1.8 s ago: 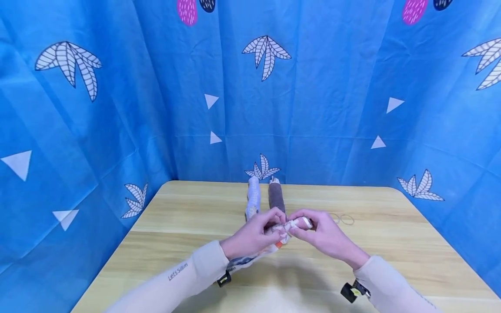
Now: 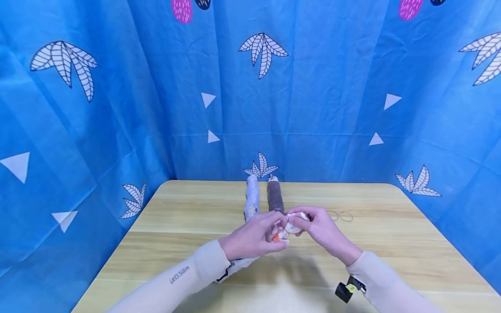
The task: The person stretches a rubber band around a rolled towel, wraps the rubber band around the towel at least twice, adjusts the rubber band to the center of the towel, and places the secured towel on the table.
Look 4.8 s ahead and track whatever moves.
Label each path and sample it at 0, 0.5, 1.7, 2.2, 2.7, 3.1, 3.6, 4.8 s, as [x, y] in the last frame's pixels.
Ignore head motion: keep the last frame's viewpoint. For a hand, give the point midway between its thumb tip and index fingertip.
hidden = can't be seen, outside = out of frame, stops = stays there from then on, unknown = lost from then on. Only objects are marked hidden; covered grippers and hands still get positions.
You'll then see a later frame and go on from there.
left hand: [283, 237] [285, 237] [278, 237] [277, 228] [283, 231] [280, 241] [277, 239] [284, 233]

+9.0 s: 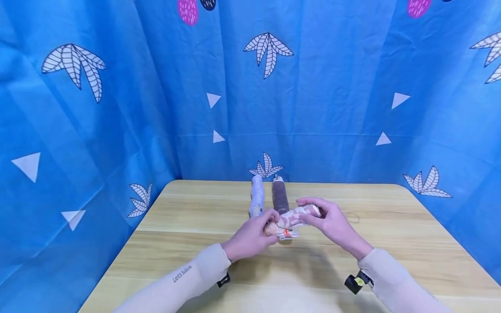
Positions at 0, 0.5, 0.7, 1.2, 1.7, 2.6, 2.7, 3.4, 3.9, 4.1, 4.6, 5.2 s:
rolled white patterned towel: [274, 229] [275, 237] [275, 233] [281, 232] [281, 227] [275, 237] [276, 237] [282, 233] [285, 229] [282, 228] [278, 228] [278, 231]
thin tan rubber band: [280, 228] [285, 229] [286, 226] [289, 228] [288, 226] [285, 231] [285, 230] [291, 230] [286, 230] stops
right hand: [296, 210] [295, 222] [296, 219] [297, 217] [296, 213] [295, 225] [295, 225] [299, 219] [300, 218] [303, 214] [302, 214] [304, 219]

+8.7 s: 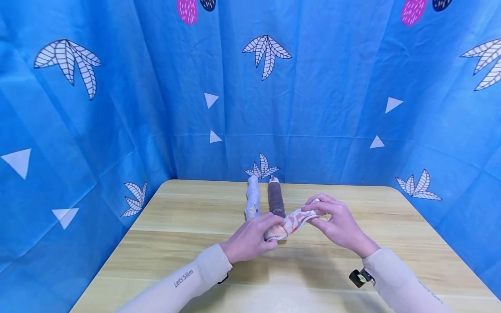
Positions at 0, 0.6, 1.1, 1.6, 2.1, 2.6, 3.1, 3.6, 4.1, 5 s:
right hand: [301, 216] [302, 215] [301, 211] [304, 209] [304, 217] [303, 216] [301, 215] [305, 212] [311, 214] [305, 205]

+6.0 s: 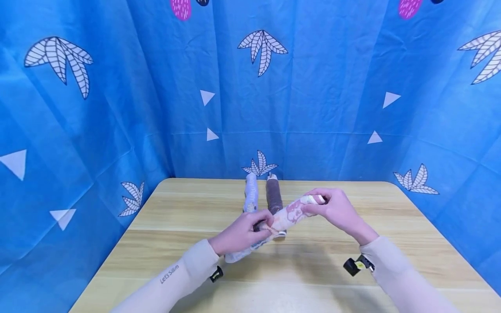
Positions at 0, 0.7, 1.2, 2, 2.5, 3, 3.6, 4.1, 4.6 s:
rolled white patterned towel: [273, 226] [274, 228] [277, 225] [268, 226] [267, 228] [243, 214] [218, 205] [212, 207] [210, 208]
thin tan rubber band: [273, 230] [274, 229] [278, 225] [268, 227] [267, 228] [244, 211] [218, 200] [214, 200] [212, 201]
left hand: [269, 232] [273, 229] [274, 233] [268, 228] [266, 227] [240, 212] [214, 200] [208, 201] [208, 200]
right hand: [299, 205] [300, 208] [301, 204] [296, 204] [294, 191] [296, 195] [294, 203] [293, 208] [295, 213]

